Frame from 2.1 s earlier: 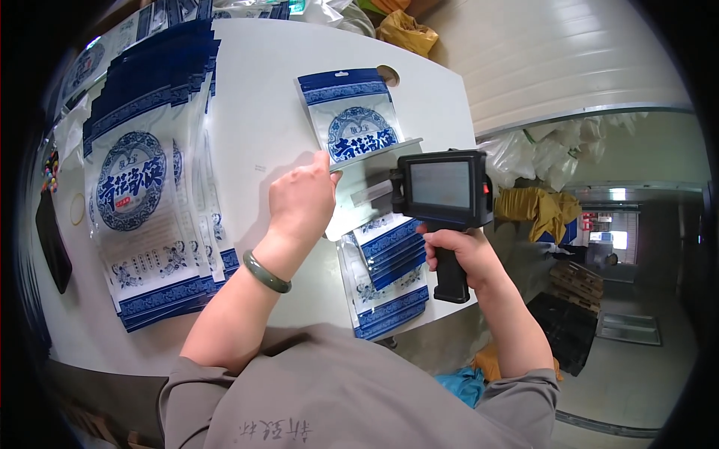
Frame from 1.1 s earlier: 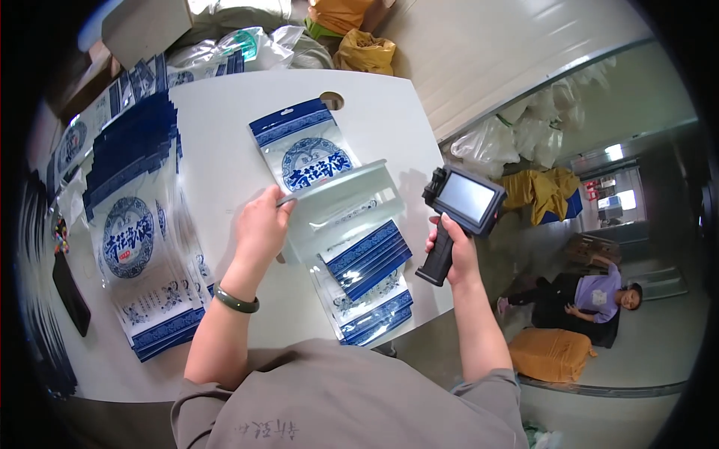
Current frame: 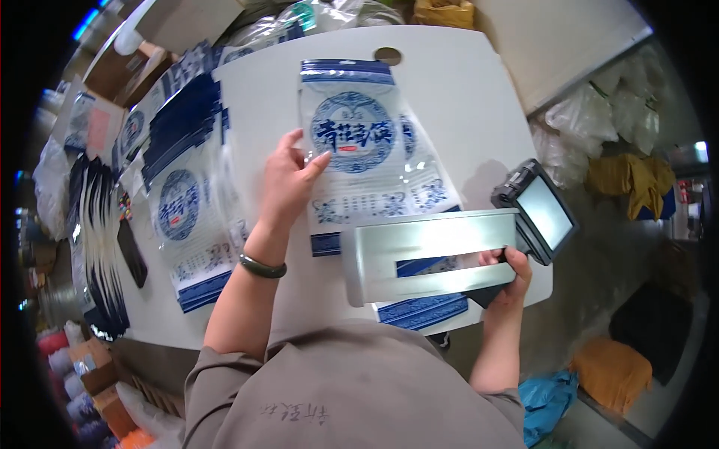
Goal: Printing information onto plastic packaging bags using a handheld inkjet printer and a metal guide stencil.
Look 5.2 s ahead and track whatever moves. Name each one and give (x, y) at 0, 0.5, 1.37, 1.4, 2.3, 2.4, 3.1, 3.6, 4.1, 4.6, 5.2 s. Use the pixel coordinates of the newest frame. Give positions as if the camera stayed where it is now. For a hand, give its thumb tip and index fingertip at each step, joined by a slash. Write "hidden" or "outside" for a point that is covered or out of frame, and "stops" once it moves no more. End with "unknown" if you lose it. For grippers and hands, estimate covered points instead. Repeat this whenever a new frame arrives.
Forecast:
black handheld inkjet printer: (530, 222) (537, 220) (532, 220) (533, 221) (528, 225) (529, 227) (528, 223) (529, 222) (529, 223) (521, 205) (393, 149)
slotted metal guide stencil: (430, 256) (450, 254) (435, 259) (436, 259) (396, 157) (393, 155) (378, 156) (384, 158) (374, 153) (377, 155) (348, 165)
blue and white packaging bag: (354, 155) (177, 224) stops
blue and white packaging bag: (425, 163) (425, 163) (425, 163) (425, 163) (425, 163) (425, 163) (425, 163) (365, 120) (362, 116) stops
left hand: (334, 158)/(311, 133) (153, 222)/(144, 211) (363, 185)/(367, 148) (362, 184)/(366, 148) (341, 155)/(343, 138) (338, 150)/(339, 139) (328, 153)/(319, 160) (331, 152)/(327, 149) (323, 145)/(316, 144) (330, 149)/(324, 138) (333, 144)/(333, 136)
right hand: (512, 250)/(498, 254) (524, 250)/(514, 254) (517, 250)/(501, 256) (517, 252)/(501, 257) (524, 244)/(505, 223) (524, 244)/(504, 224) (524, 243)/(504, 223) (524, 242)/(505, 223) (527, 244)/(505, 225) (507, 230)/(494, 214) (390, 199)/(394, 196)

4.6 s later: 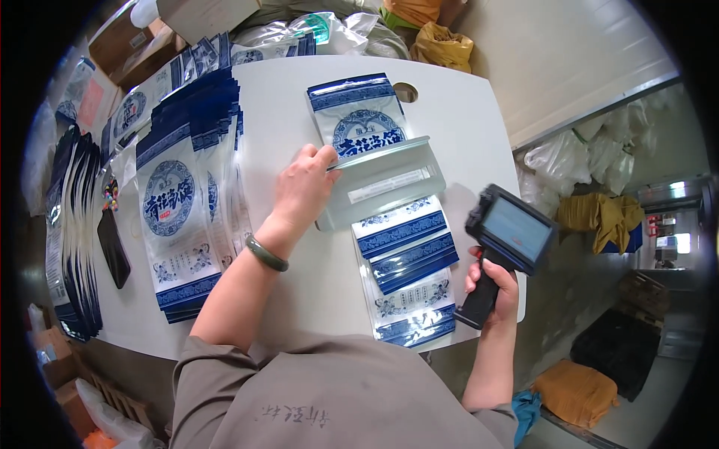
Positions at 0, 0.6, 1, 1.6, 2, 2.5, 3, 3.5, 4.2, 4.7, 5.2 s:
black handheld inkjet printer: (506, 239) (405, 183) (385, 186) (518, 208) (510, 248) (507, 248) (506, 245) (512, 247) (518, 254) stops
slotted metal guide stencil: (380, 184) (352, 190) (345, 196) (382, 183) (415, 256) (405, 274) (414, 271) (431, 268) (446, 249) (433, 249) (441, 241)
blue and white packaging bag: (371, 144) (371, 144) (371, 144) (371, 144) (371, 144) (361, 169) (365, 145) (161, 216) (166, 221) stops
blue and white packaging bag: hidden hidden hidden hidden hidden hidden (331, 219) (331, 219) (354, 186) (377, 182) (374, 191)
left hand: (336, 173)/(331, 161) (340, 167)/(340, 160) (334, 168)/(342, 160) (336, 166)/(333, 161) (375, 216)/(368, 206) (338, 151)/(317, 148) (317, 139)/(312, 141) (130, 210)/(127, 215) (339, 229)/(346, 215) (423, 272)/(433, 246) (369, 266)/(379, 255)
right hand: (493, 260)/(480, 246) (397, 228)/(399, 226) (385, 231)/(388, 227) (501, 216)/(490, 217) (482, 271)/(477, 257) (482, 274)/(471, 272) (488, 270)/(477, 270) (497, 271)/(485, 273) (507, 271)/(497, 268) stops

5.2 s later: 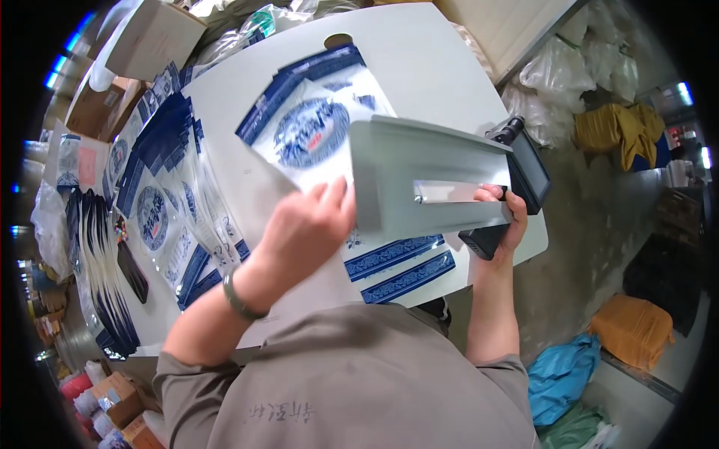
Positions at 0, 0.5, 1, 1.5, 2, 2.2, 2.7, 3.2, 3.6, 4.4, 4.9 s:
black handheld inkjet printer: (524, 174) (523, 176) (527, 173) (524, 175) (524, 173) (524, 174) (539, 187) (544, 191) (541, 194) (508, 176) (505, 187)
slotted metal guide stencil: (427, 177) (437, 169) (433, 173) (425, 180) (434, 183) (435, 179) (450, 179) (455, 181) (446, 182) (369, 212) (367, 209)
blue and white packaging bag: (320, 144) (352, 188) (345, 193) (331, 201) (342, 204) (346, 198) (334, 199) (352, 196) (349, 176) stops
stack of blue and white packaging bags: (399, 258) (370, 208) (364, 208) (348, 209) (354, 203) (356, 202) (346, 207) (358, 204) (358, 196) stops
left hand: (340, 221)/(348, 207) (402, 267)/(420, 223) (403, 260)/(419, 219) (366, 279)/(411, 229) (377, 297)/(431, 236) (376, 289)/(436, 226) (355, 272)/(414, 212) (378, 258)/(378, 202) (352, 234)/(349, 182) (324, 227)/(307, 210) (345, 276)/(319, 220)
right hand: (511, 194)/(499, 192) (513, 193)/(502, 191) (514, 192)/(501, 191) (512, 193)/(499, 192) (515, 195)/(502, 195) (515, 195)/(501, 194) (526, 207)/(513, 204) (530, 211)/(517, 208) (525, 215)/(512, 212) (486, 204)/(473, 190) (478, 228)/(468, 206)

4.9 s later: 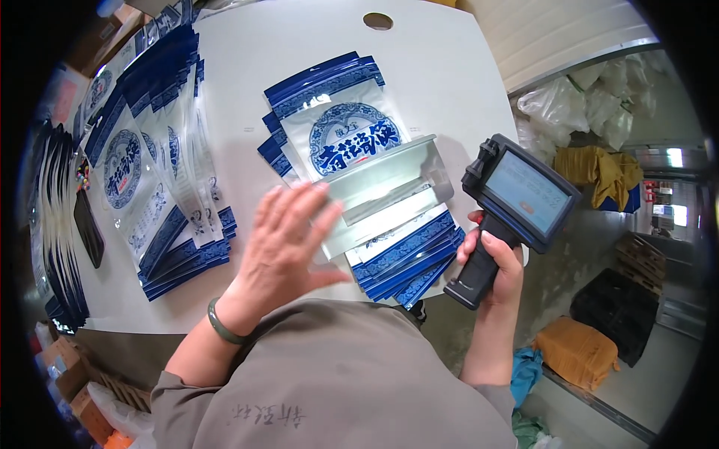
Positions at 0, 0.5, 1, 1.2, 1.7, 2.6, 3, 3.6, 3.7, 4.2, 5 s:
black handheld inkjet printer: (515, 204) (484, 207) (484, 209) (483, 208) (481, 207) (480, 207) (450, 215) (395, 230) (389, 230) (417, 206) (501, 203)
slotted metal guide stencil: (380, 196) (370, 187) (369, 194) (371, 195) (364, 194) (362, 190) (351, 194) (335, 196) (333, 196) (341, 196) (372, 198)
left hand: (340, 264)/(327, 198) (340, 266)/(344, 209) (322, 261)/(337, 211) (318, 263)/(338, 215) (319, 255)/(348, 231) (320, 257)/(342, 232) (318, 265)/(341, 235) (323, 260)/(340, 238) (320, 260)/(336, 239) (322, 259)/(344, 236) (319, 199)/(308, 178)
right hand: (484, 237)/(474, 214) (446, 241)/(442, 209) (448, 244)/(441, 212) (447, 245)/(441, 213) (445, 243)/(441, 214) (442, 243)/(439, 213) (428, 262)/(424, 238) (391, 281)/(386, 256) (387, 280)/(381, 255) (412, 255)/(412, 243) (467, 223)/(463, 206)

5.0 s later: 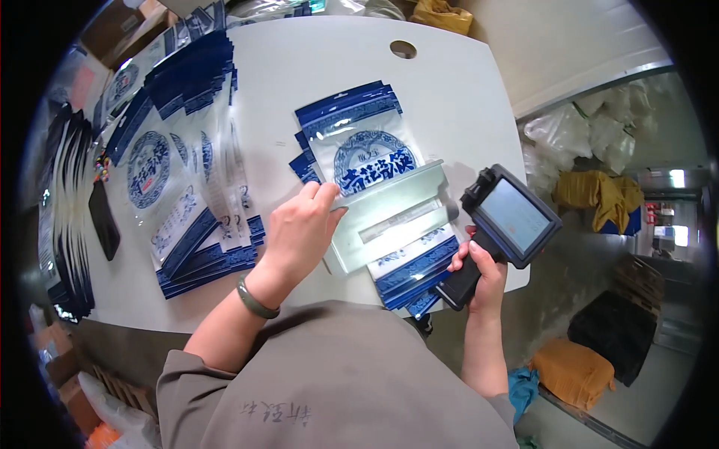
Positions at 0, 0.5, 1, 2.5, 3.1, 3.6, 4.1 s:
black handheld inkjet printer: (504, 227) (515, 221) (524, 229) (523, 237) (520, 236) (517, 235) (515, 231)
slotted metal guide stencil: (390, 218) (401, 245) (431, 240) (449, 248) (422, 243) (393, 215) (395, 209)
blue and white packaging bag: (381, 177) (381, 177) (381, 177) (154, 177) (138, 217) stops
left hand: (341, 216)/(333, 196) (345, 234)/(336, 232) (348, 175)/(306, 156) (178, 174)/(165, 152) (376, 229)/(371, 196) (343, 210)/(330, 184) (350, 193)/(342, 168)
right hand: (474, 244)/(470, 229) (485, 240)/(485, 223) (496, 251)/(490, 246) (510, 254)/(502, 255) (501, 245)/(487, 235) (506, 248)/(492, 227) (496, 248)/(482, 229)

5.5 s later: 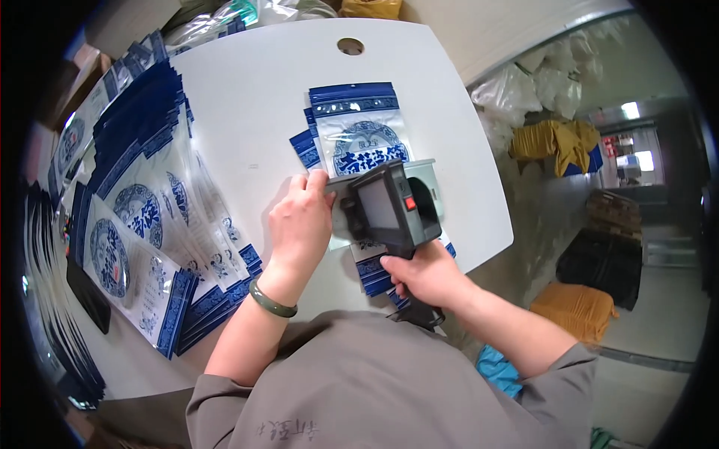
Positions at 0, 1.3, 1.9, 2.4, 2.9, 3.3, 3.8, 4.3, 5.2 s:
black handheld inkjet printer: (393, 219) (524, 222) (515, 197) (516, 195) (520, 197) (512, 201) (507, 198) (508, 199) (471, 195)
slotted metal guide stencil: (376, 202) (429, 241) (460, 203) (446, 197) (462, 201) (451, 211) (419, 220) (390, 192) (386, 196)
blue and white packaging bag: (370, 161) (370, 161) (362, 158) (358, 170) (125, 267) (148, 258) stops
left hand: (329, 196)/(324, 184) (359, 260)/(362, 233) (353, 169)/(327, 168) (333, 168)/(323, 173) (92, 290)/(86, 287) (165, 239)/(150, 215) (374, 224)/(368, 201) (344, 208)/(323, 194) (349, 205)/(326, 198)
right hand: (386, 258)/(389, 256) (499, 241)/(497, 224) (502, 214)/(497, 211) (498, 211)/(491, 209) (504, 214)/(497, 211) (497, 216)/(492, 213) (490, 214)/(483, 197) (495, 214)/(485, 195) (454, 233)/(446, 216)

